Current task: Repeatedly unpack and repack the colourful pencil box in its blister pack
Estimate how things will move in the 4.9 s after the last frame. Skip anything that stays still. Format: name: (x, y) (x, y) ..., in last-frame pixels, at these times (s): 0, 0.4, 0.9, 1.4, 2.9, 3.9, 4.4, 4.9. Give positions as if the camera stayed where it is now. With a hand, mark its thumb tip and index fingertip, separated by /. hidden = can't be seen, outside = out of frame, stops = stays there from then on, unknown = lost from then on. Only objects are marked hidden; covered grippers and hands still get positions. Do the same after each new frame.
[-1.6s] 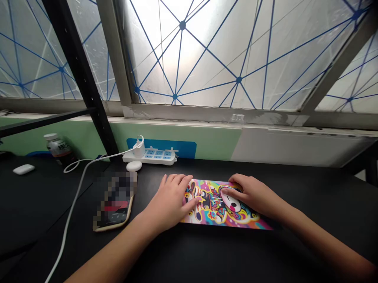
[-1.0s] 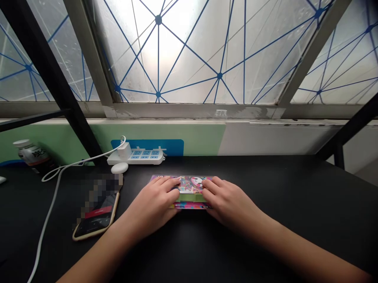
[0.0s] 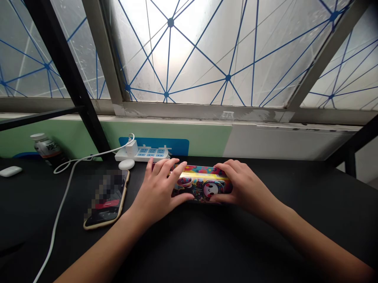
colourful pencil box with green body: (198, 188) (196, 196) (193, 192) (190, 188) (185, 181) (189, 182) stops
colourful printed backing card: (200, 179) (198, 185) (193, 189) (219, 188) (219, 239) (196, 217) stops
clear plastic blister tray: (199, 187) (197, 196) (195, 192) (193, 188) (188, 181) stops
left hand: (189, 192)/(186, 164) (185, 203)/(182, 190) (190, 204)/(178, 174) (189, 204)/(180, 174) (176, 184)/(174, 172) (178, 186)/(177, 174) (179, 185)/(177, 171) (171, 181)/(167, 166)
right hand: (212, 195)/(215, 170) (209, 202)/(203, 191) (200, 224)/(190, 191) (200, 228)/(191, 187) (195, 265)/(185, 239) (202, 182)/(202, 177) (204, 187)/(206, 175) (204, 188)/(209, 174)

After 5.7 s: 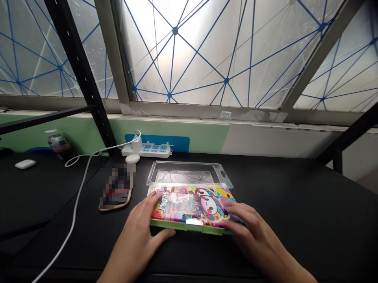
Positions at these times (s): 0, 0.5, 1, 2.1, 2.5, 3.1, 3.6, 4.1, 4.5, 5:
colourful pencil box with green body: (193, 211) (199, 209) (201, 208) (195, 212) (196, 211) (199, 210) (200, 213) (204, 213) (202, 212) (200, 192)
left hand: (165, 223)/(162, 196) (165, 220)/(162, 194) (165, 223)/(156, 185) (162, 211)/(161, 204) (170, 231)/(162, 196) (166, 226)/(164, 196) (153, 212)/(159, 192) (163, 221)/(164, 196) (151, 211)/(156, 194) (163, 193)/(161, 177)
right hand: (236, 225)/(224, 223) (226, 229)/(222, 210) (221, 174)/(222, 175) (218, 193)/(217, 194) (194, 197)/(196, 199) (196, 195)/(195, 194) (212, 221)/(209, 212) (250, 242)/(240, 195) (249, 220)/(237, 202) (236, 210)/(233, 183)

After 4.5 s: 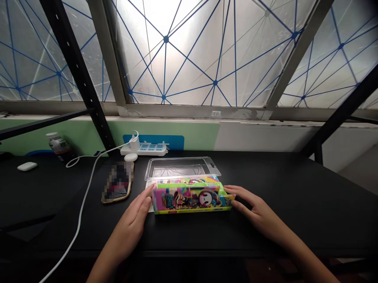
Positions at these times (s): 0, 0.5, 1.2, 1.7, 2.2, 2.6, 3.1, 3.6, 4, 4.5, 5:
colourful pencil box with green body: (193, 198) (190, 181) (182, 162) (183, 167) (181, 165) (180, 164) (176, 171) (179, 176) (177, 176) (177, 176) (187, 177)
colourful printed backing card: (190, 194) (190, 194) (190, 194) (190, 194) (186, 194) (193, 207) (212, 208) (237, 182) (242, 180) (249, 177) (234, 185)
clear plastic blister tray: (182, 167) (182, 167) (182, 167) (184, 166) (184, 166) (182, 164) (178, 171) (180, 176) (179, 176) (179, 177) (189, 177)
left hand: (148, 197)/(153, 185) (158, 181)/(156, 169) (167, 165)/(161, 153) (177, 173)/(172, 162) (181, 167)/(175, 159) (179, 169)/(175, 157) (175, 168)/(173, 168) (177, 176)/(176, 170) (176, 177)/(177, 169) (176, 177)/(177, 169) (183, 167)/(185, 165)
right hand: (232, 202)/(224, 190) (222, 195)/(220, 173) (205, 170)/(206, 157) (204, 173)/(202, 163) (189, 218)/(176, 190) (195, 191)/(196, 185) (207, 177)/(215, 181) (215, 165)/(217, 169) (219, 164)/(221, 168) (222, 163)/(225, 166) (209, 167)/(213, 173)

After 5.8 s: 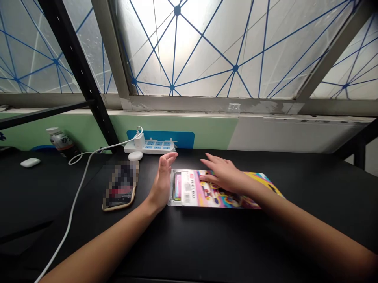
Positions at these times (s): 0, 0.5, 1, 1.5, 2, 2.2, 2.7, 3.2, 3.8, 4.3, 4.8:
colourful pencil box with green body: (206, 189) (204, 182) (203, 176) (203, 169) (202, 182) (204, 181) (206, 180) (206, 177) hidden hidden (199, 183)
colourful printed backing card: (228, 189) (213, 188) (215, 190) (204, 163) (203, 189) (205, 189) (207, 176) (206, 173) (207, 188) (212, 188) (236, 187)
clear plastic blister tray: (208, 189) (211, 190) (207, 182) (203, 172) (202, 184) (204, 184) (206, 182) (205, 181) (205, 185) (205, 189) (201, 186)
left hand: (161, 156)/(177, 154) (172, 173)/(168, 156) (175, 164)/(170, 160) (163, 150)/(169, 163) (190, 186)/(188, 170) (189, 189)/(189, 168) (191, 192)/(194, 163) (182, 178)/(184, 171) (196, 209)/(195, 171) (195, 204)/(191, 169) (196, 204)/(191, 169)
right hand: (200, 176)/(200, 161) (221, 170)/(219, 166) (223, 176)/(230, 176) (232, 178)/(236, 179) (217, 195)/(219, 189) (222, 192)/(218, 171) (229, 186)/(225, 163) (230, 182)/(229, 175) (215, 216)/(203, 186) (229, 219)/(211, 185) (221, 228)/(206, 179)

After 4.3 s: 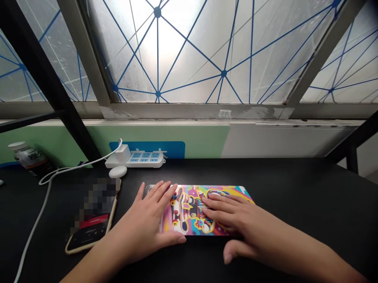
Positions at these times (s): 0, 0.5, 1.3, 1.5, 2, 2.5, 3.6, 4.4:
colourful pencil box with green body: hidden (188, 207) (176, 201) (176, 201) (176, 196) (182, 190) (184, 190) (191, 260)
colourful printed backing card: (204, 210) (231, 208) (236, 194) (239, 196) (290, 226) (189, 230) stops
clear plastic blister tray: (196, 211) (192, 208) (182, 198) (181, 198) (181, 190) (186, 186) stops
left hand: (182, 238)/(178, 188) (183, 237)/(178, 189) (181, 210)/(178, 184) (184, 214)/(181, 189) (177, 202)/(179, 185) (179, 195)/(185, 183) (169, 188)/(165, 175) (144, 279)/(148, 247)
right hand: (223, 260)/(201, 211) (214, 272)/(194, 203) (209, 219)/(196, 194) (220, 209)/(200, 195) (280, 248)/(250, 228) (142, 275)/(144, 239) (200, 194)/(204, 180) outside/(225, 271)

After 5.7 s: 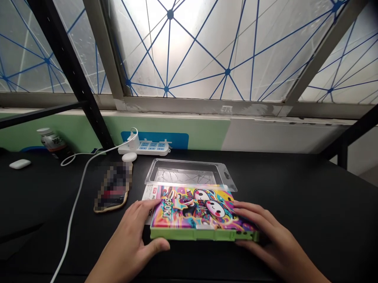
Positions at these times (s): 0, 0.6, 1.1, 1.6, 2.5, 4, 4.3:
colourful pencil box with green body: (201, 215) (191, 213) (191, 208) (196, 214) (199, 198) (173, 166) (172, 168)
colourful printed backing card: (194, 204) (194, 204) (194, 204) (194, 204) (194, 204) (196, 218) (227, 217)
clear plastic blister tray: (190, 175) (190, 175) (190, 175) (190, 175) (190, 175) (177, 171) (176, 173)
left hand: (164, 235)/(160, 202) (161, 228)/(157, 192) (161, 225)/(154, 187) (156, 228)/(156, 193) (161, 216)/(153, 185) (186, 166)/(181, 155) (183, 168)/(180, 157)
right hand: (240, 238)/(236, 211) (197, 206)/(196, 198) (190, 193)/(190, 193) outside/(230, 246) (241, 207)/(238, 182) (205, 193)/(211, 194) (221, 182)/(228, 185)

